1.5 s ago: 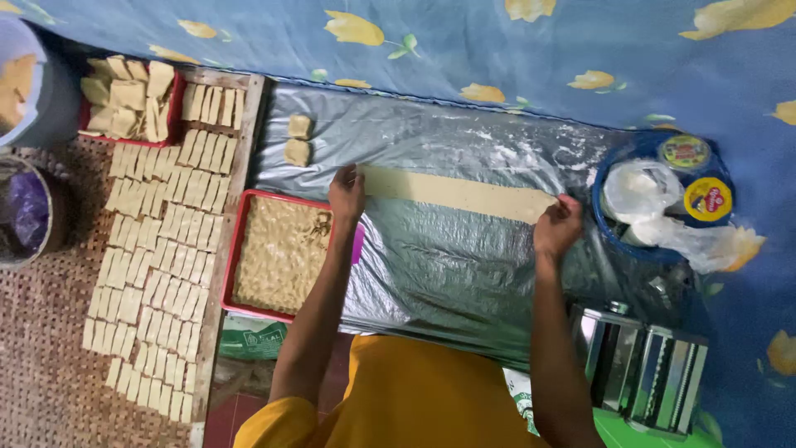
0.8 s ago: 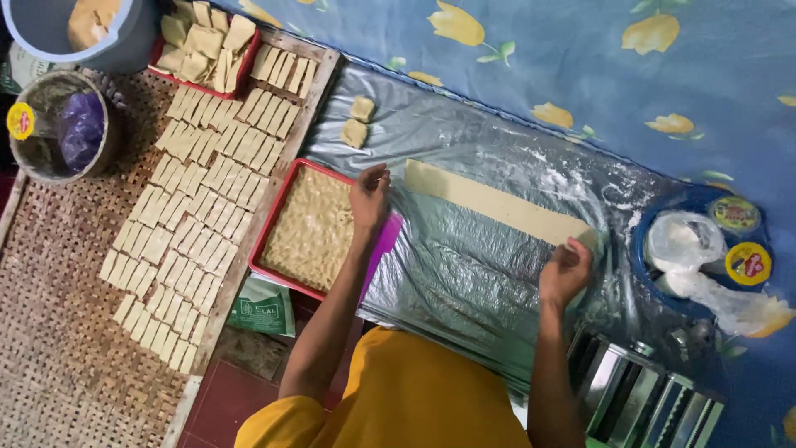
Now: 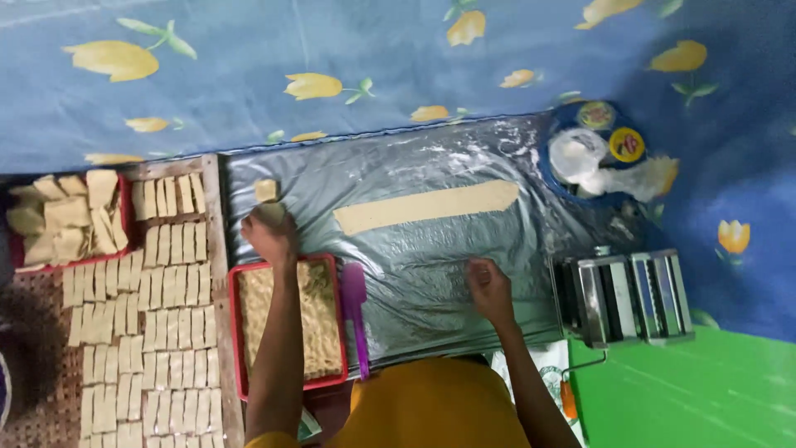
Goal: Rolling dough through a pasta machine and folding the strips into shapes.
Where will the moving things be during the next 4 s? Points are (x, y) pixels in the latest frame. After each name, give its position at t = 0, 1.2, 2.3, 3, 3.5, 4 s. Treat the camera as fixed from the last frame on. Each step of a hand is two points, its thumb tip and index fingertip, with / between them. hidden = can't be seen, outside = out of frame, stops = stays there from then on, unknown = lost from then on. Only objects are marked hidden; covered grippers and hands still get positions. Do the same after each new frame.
piece of dough: (271, 213) (456, 319) (530, 351) (531, 363) stops
left hand: (291, 216)/(260, 208) (466, 305)/(465, 305) (511, 331)/(504, 326) (519, 332)/(512, 329) (507, 328)/(509, 330) (541, 343)/(520, 334)
right hand: (472, 269)/(473, 261) (443, 323)/(451, 290) (519, 348)/(518, 327) (516, 360)/(519, 322) (510, 363)/(511, 326) (517, 349)/(516, 335)

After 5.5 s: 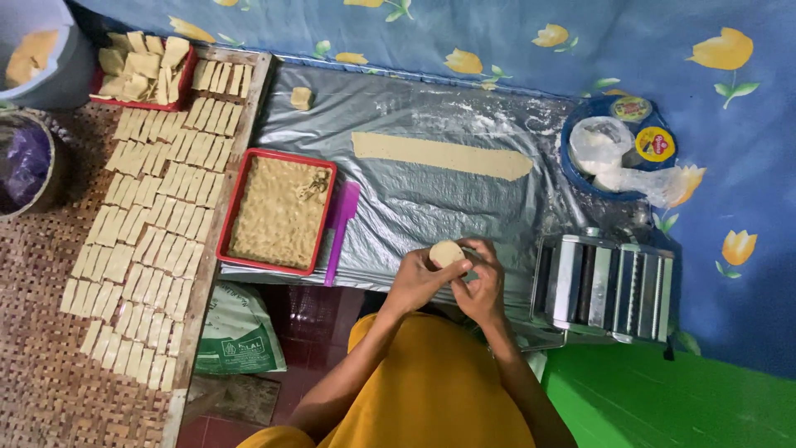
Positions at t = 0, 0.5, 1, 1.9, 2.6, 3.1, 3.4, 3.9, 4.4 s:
piece of dough: (446, 255) (429, 213) (412, 184) (411, 165) (416, 162) (417, 177) (418, 176) (429, 167) (426, 165)
left hand: (470, 266)/(455, 270) (448, 212)/(446, 227) (416, 174)/(422, 199) (405, 148)/(406, 166) (414, 145)/(405, 168) (419, 155)/(406, 178) (411, 149)/(410, 177) (420, 175)/(419, 181) (413, 161)/(419, 168)
right hand: (453, 267)/(451, 261) (429, 241)/(436, 200) (414, 171)/(423, 197) (413, 160)/(415, 183) (415, 176)/(417, 191) (432, 172)/(426, 197) (435, 165)/(428, 190) (427, 173)/(427, 186) (419, 181)/(423, 188)

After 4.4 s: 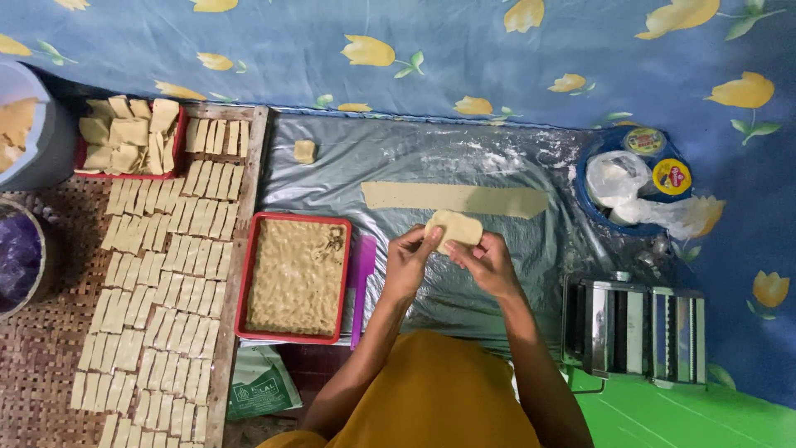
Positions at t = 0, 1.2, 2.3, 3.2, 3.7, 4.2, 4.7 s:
left hand: (441, 228)/(448, 234) (462, 238)/(456, 245) (466, 218)/(465, 241) (463, 223)/(464, 244) (470, 225)/(463, 231) (457, 223)/(453, 231) (455, 231)/(447, 235)
right hand: (449, 246)/(452, 252) (458, 255)/(461, 263) (465, 240)/(461, 262) (486, 213)/(472, 247) (485, 222)/(477, 244) (462, 227)/(468, 240) (456, 241)/(463, 248)

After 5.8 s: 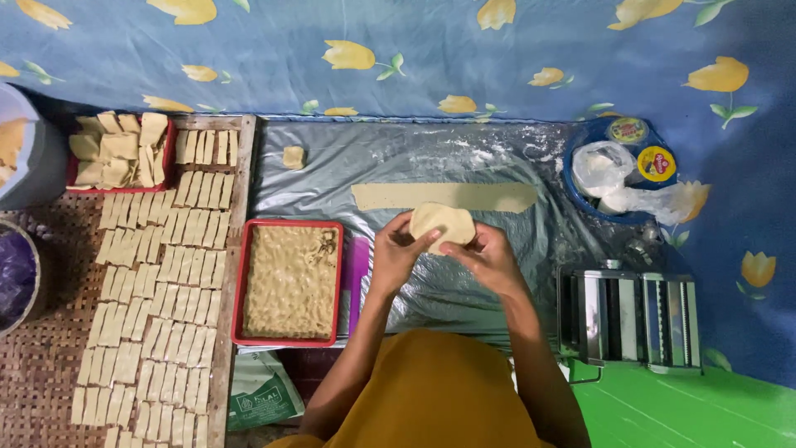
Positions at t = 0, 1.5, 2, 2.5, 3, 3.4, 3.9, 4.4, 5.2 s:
piece of dough: (443, 227) (443, 234) (443, 242) (448, 257) (468, 312) (504, 328) (591, 355) (642, 382) (641, 326)
left hand: (444, 234)/(429, 212) (450, 224)/(442, 221) (438, 219)/(439, 234) (450, 233)/(450, 240) (480, 293)/(471, 294) (520, 310)/(517, 314) (627, 379)/(612, 357) (680, 410)/(678, 397) (620, 338)/(618, 336)
right hand: (440, 249)/(449, 241) (458, 226)/(454, 240) (461, 230)/(459, 247) (459, 242)/(458, 253) (487, 296)/(480, 310) (530, 320)/(528, 334) (616, 374)/(624, 371) (675, 402)/(682, 415) (676, 336)/(679, 335)

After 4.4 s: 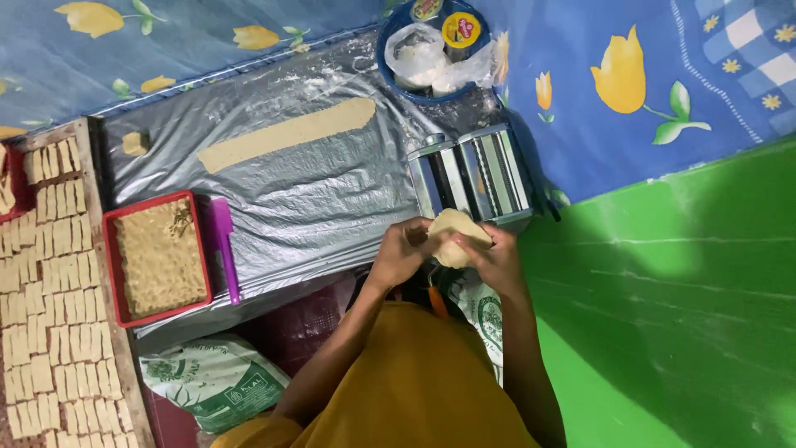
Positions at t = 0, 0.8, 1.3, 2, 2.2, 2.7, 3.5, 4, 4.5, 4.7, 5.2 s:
piece of dough: (456, 236) (459, 187) (460, 190) (476, 210) (478, 211) (474, 205) (474, 190) (469, 185) (469, 185) (467, 185) (439, 187)
pasta machine crank with orange grip: (435, 296) (435, 296) (435, 296) (433, 298) (433, 312) (448, 317) (508, 282) (445, 286) (434, 301) (450, 305) (524, 274)
left hand: (450, 243)/(448, 232) (419, 202)/(423, 201) (438, 181)/(454, 142) (476, 195)/(484, 191) (480, 194)/(490, 190) (482, 186)/(492, 188) (472, 148)/(486, 130) (429, 192)/(444, 196) (435, 199)/(438, 193) (430, 201)/(430, 196) (427, 194)/(424, 196)
right hand: (450, 239)/(463, 249) (459, 180)/(466, 178) (452, 184)/(453, 179) (421, 292)/(430, 300) (416, 310)/(430, 325) (440, 323)/(448, 331) (499, 276)/(503, 294) (430, 276)/(432, 296) (416, 308)/(422, 325) (427, 308)/(447, 325) (513, 275)/(524, 300)

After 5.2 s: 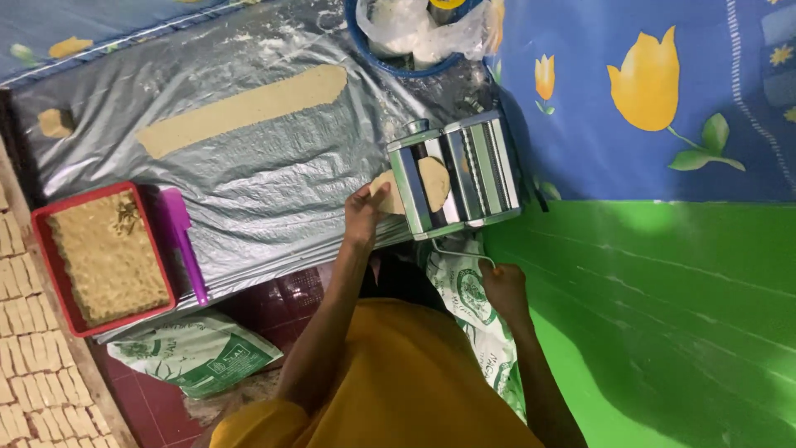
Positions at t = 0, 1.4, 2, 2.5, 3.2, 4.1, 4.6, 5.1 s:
piece of dough: (398, 190) (354, 197) (354, 196) (335, 203) (301, 220) (228, 277) (208, 289) (162, 313)
pasta machine crank with orange grip: (491, 266) (451, 290) (439, 262) (384, 298) (457, 269) (418, 305) stops
left hand: (390, 186)/(388, 186) (341, 195)/(344, 198) (334, 199)/(338, 200) (317, 208)/(323, 208) (293, 216)/(299, 214) (233, 268)/(242, 255) (226, 270)/(236, 261) (253, 278)/(263, 258)
right hand: (480, 265)/(491, 291) (457, 280)/(483, 308) (439, 256)/(441, 276) (388, 279)/(404, 310) (470, 255)/(477, 276) (340, 216)/(322, 220) (302, 228)/(295, 208) (248, 287)/(211, 258)

